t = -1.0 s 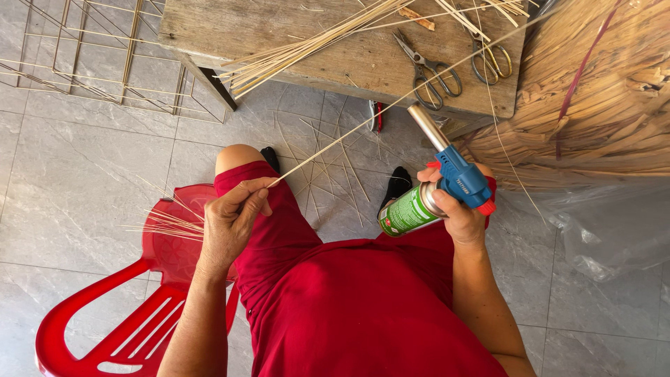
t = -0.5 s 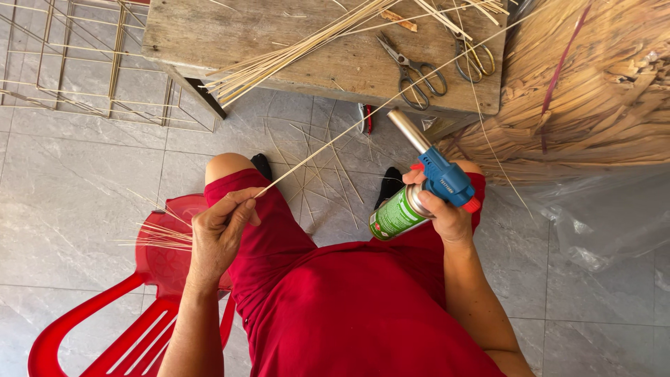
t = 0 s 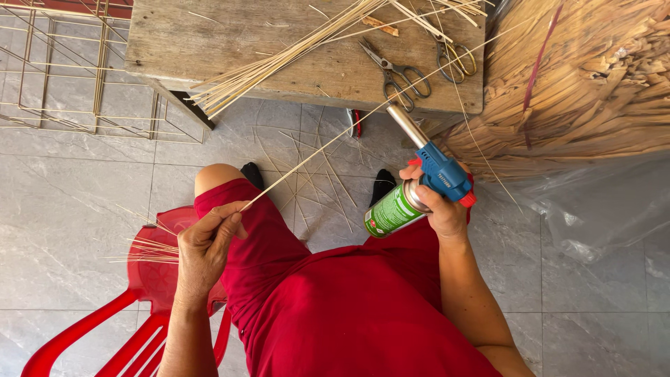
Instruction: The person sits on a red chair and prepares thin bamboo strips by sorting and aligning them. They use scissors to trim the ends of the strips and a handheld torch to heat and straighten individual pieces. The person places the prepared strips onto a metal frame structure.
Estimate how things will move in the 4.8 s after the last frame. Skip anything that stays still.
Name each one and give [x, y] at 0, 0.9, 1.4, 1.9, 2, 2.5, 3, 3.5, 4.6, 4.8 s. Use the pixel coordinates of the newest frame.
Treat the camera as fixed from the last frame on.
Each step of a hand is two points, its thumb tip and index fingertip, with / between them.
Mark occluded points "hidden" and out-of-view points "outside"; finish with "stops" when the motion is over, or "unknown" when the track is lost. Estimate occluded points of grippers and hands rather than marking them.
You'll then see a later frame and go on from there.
blue gas torch with green canister: [426, 188] [437, 175] [449, 166] [464, 159] [468, 157] [497, 138] [470, 149] [409, 179] [299, 128] [307, 161]
long thin bamboo strip: [381, 106] [378, 103] [375, 110] [374, 111] [373, 111] [376, 111] [373, 109] [357, 86] [285, 117] [273, 111]
left hand: [237, 216]/[244, 201] [236, 218]/[240, 203] [229, 223]/[234, 207] [224, 227]/[229, 212] [224, 227]/[228, 212] [221, 230]/[226, 214] [223, 231]/[229, 216] [224, 222]/[231, 210] [212, 225]/[221, 221] [207, 212]/[214, 211]
right hand: [423, 188]/[421, 171] [434, 173]/[432, 160] [447, 161]/[446, 149] [464, 154]/[462, 143] [468, 151]/[466, 141] [500, 130]/[500, 119] [468, 141]/[466, 130] [404, 182]/[400, 167] [291, 136]/[287, 119] [301, 168]/[295, 152]

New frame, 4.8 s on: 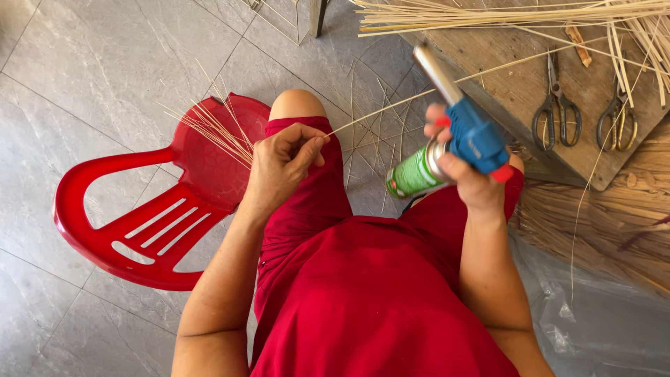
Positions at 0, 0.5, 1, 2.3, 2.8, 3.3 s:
blue gas torch with green canister: [454, 154] [432, 194] [451, 191] [437, 173] [434, 173] [453, 155]
long thin bamboo strip: [456, 82] [459, 78] [467, 78] [409, 131] [466, 139] [491, 131]
left hand: [319, 140]/[324, 141] [332, 138]/[334, 140] [328, 140]/[332, 142] [290, 194]/[299, 195] [313, 212]/[317, 207] [282, 51]/[286, 28]
right hand: [445, 157]/[446, 136] [422, 201]/[423, 182] [441, 193]/[441, 176] [431, 178]/[430, 158] [423, 177]/[424, 157] [440, 160]/[447, 134]

